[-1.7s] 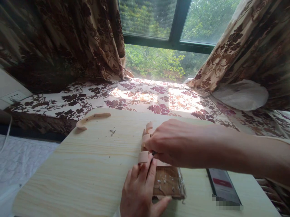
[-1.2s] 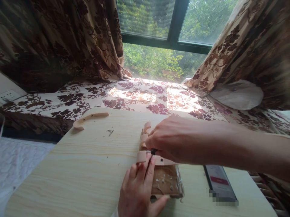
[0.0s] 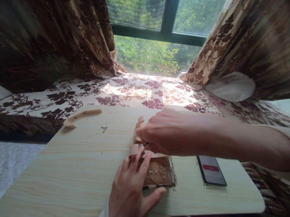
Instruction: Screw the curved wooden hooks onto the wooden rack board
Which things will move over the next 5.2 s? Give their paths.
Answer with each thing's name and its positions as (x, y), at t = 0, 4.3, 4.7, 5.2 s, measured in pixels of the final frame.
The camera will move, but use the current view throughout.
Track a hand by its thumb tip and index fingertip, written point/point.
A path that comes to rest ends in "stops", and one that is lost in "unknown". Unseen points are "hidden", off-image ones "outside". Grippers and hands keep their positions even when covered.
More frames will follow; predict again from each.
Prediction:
right hand: (151, 145)/(154, 147) (227, 171)/(217, 168) (231, 170)/(217, 163) (235, 169)/(219, 160)

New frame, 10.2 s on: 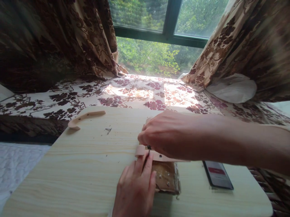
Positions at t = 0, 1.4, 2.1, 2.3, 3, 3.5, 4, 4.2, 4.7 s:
black-handled screwdriver: (149, 148) (153, 131) (158, 134) (154, 136) (154, 136) (152, 137) (152, 138) (154, 136) (154, 135)
left hand: (150, 172)/(152, 154) (154, 171)/(151, 148) (155, 172)/(152, 148) (155, 171)/(151, 147) (154, 170)/(150, 149) (152, 169)/(150, 150) (152, 167)/(150, 149) stops
right hand: (159, 144)/(160, 150) (149, 135)/(155, 134) (159, 138)/(166, 141) (158, 139)/(164, 143) (160, 135)/(157, 138) (158, 136)/(158, 140) (157, 138)/(161, 142) (156, 137)/(161, 139) (157, 136)/(161, 138)

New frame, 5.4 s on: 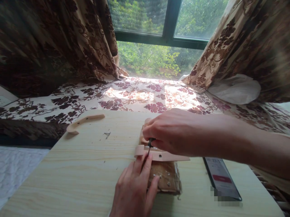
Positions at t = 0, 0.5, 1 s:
right hand: (159, 142)/(163, 148) (161, 146)/(164, 152) (157, 143)/(156, 148)

